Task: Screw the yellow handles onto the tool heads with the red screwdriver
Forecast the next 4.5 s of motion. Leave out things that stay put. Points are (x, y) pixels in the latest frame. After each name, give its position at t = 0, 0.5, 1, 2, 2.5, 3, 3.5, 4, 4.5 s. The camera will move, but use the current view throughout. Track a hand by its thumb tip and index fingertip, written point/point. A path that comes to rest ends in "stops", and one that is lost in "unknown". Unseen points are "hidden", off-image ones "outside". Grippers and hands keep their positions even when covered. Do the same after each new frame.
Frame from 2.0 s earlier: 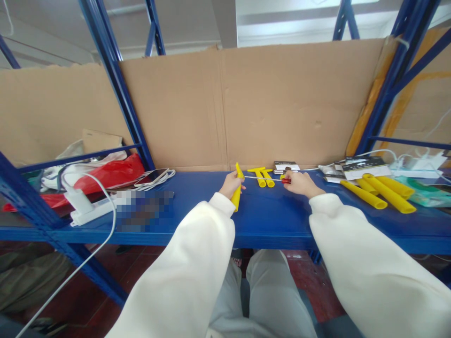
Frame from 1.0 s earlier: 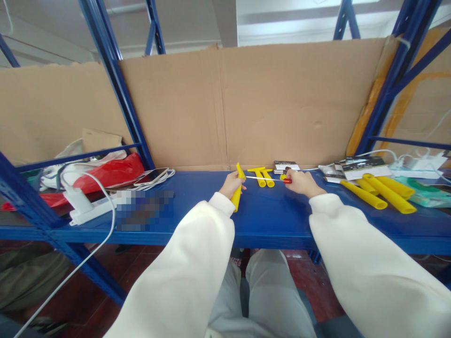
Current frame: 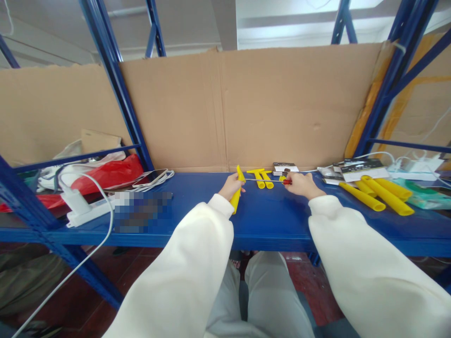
yellow T-shaped scraper handle: (237, 190) (237, 190) (234, 190) (234, 190) (234, 190) (235, 191) (270, 186) (291, 184) (290, 185)
red screwdriver: (283, 182) (283, 183) (280, 185) (280, 185) (281, 192) stops
left hand: (244, 184)/(246, 178) (242, 184)/(244, 178) (239, 185)/(239, 178) (240, 185)/(239, 178) (238, 183)/(238, 176) (240, 183)/(239, 175) (276, 179)/(276, 171) (298, 177)/(299, 171) (297, 177)/(297, 171)
right hand: (287, 184)/(286, 183) (288, 185)/(287, 183) (285, 188)/(284, 187) (285, 188)/(285, 186) (286, 194)/(286, 192) unknown

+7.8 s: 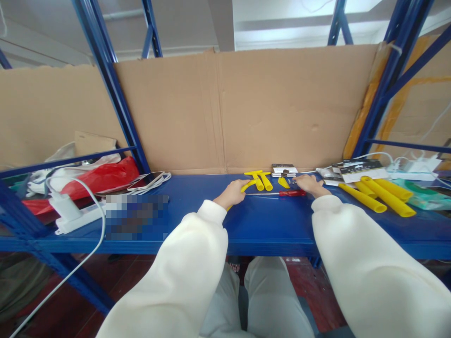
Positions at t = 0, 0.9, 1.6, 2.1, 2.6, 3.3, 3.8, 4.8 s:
yellow T-shaped scraper handle: (244, 189) (244, 186) (231, 190) stops
red screwdriver: (280, 194) (280, 194) (280, 188) (279, 183) stops
left hand: (242, 193)/(252, 181) (241, 192)/(253, 182) (238, 185)/(237, 174) (242, 184)/(238, 176) stops

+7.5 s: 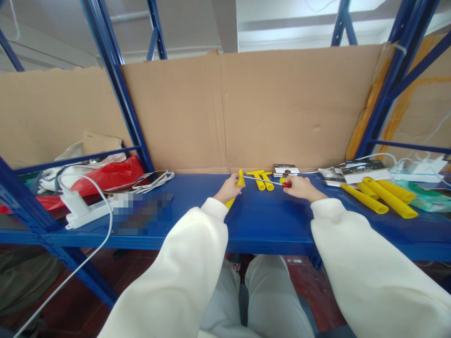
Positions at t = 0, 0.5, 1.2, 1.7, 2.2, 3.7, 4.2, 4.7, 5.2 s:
yellow T-shaped scraper handle: (235, 191) (235, 191) (235, 190) (235, 190) (235, 188) (262, 184) (254, 186) (255, 186) (288, 188)
red screwdriver: (283, 185) (282, 186) (283, 187) (281, 191) (280, 192) (276, 198) stops
left hand: (242, 186)/(243, 177) (243, 186)/(243, 177) (242, 186)/(243, 177) (240, 185)/(240, 176) (239, 184)/(240, 174) (261, 189)/(267, 177) (258, 185)/(261, 173) (260, 185)/(263, 173) (295, 177)/(293, 170)
right hand: (285, 188)/(285, 188) (285, 191)/(285, 190) (285, 191)/(287, 191) (285, 195)/(284, 193) (284, 196)/(281, 195) (269, 179)/(272, 182) (302, 184)/(299, 185) (302, 180)/(299, 182) (315, 168)/(310, 169)

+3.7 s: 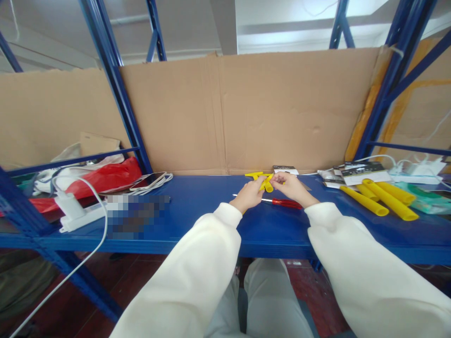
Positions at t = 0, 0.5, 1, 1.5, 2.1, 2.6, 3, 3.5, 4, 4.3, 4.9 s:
yellow T-shaped scraper handle: (261, 186) (253, 188) (254, 188) (287, 190) (270, 178) (243, 172) (246, 181) (247, 185) (246, 187) (243, 188) (244, 190)
left hand: (261, 190)/(267, 179) (257, 187)/(260, 175) (259, 187)/(262, 174) (295, 179)/(292, 171) (277, 165)/(275, 153) (241, 177)/(250, 163) (245, 184)/(258, 172) (246, 189)/(259, 178) (246, 190)/(260, 181) (245, 190)/(257, 185) (251, 190)/(264, 186)
right hand: (268, 181)/(271, 184) (301, 186)/(299, 187) (301, 181)/(299, 184) (314, 170)/(309, 171) (303, 179)/(301, 180) (306, 195)/(303, 197) (299, 187)/(291, 186) unknown

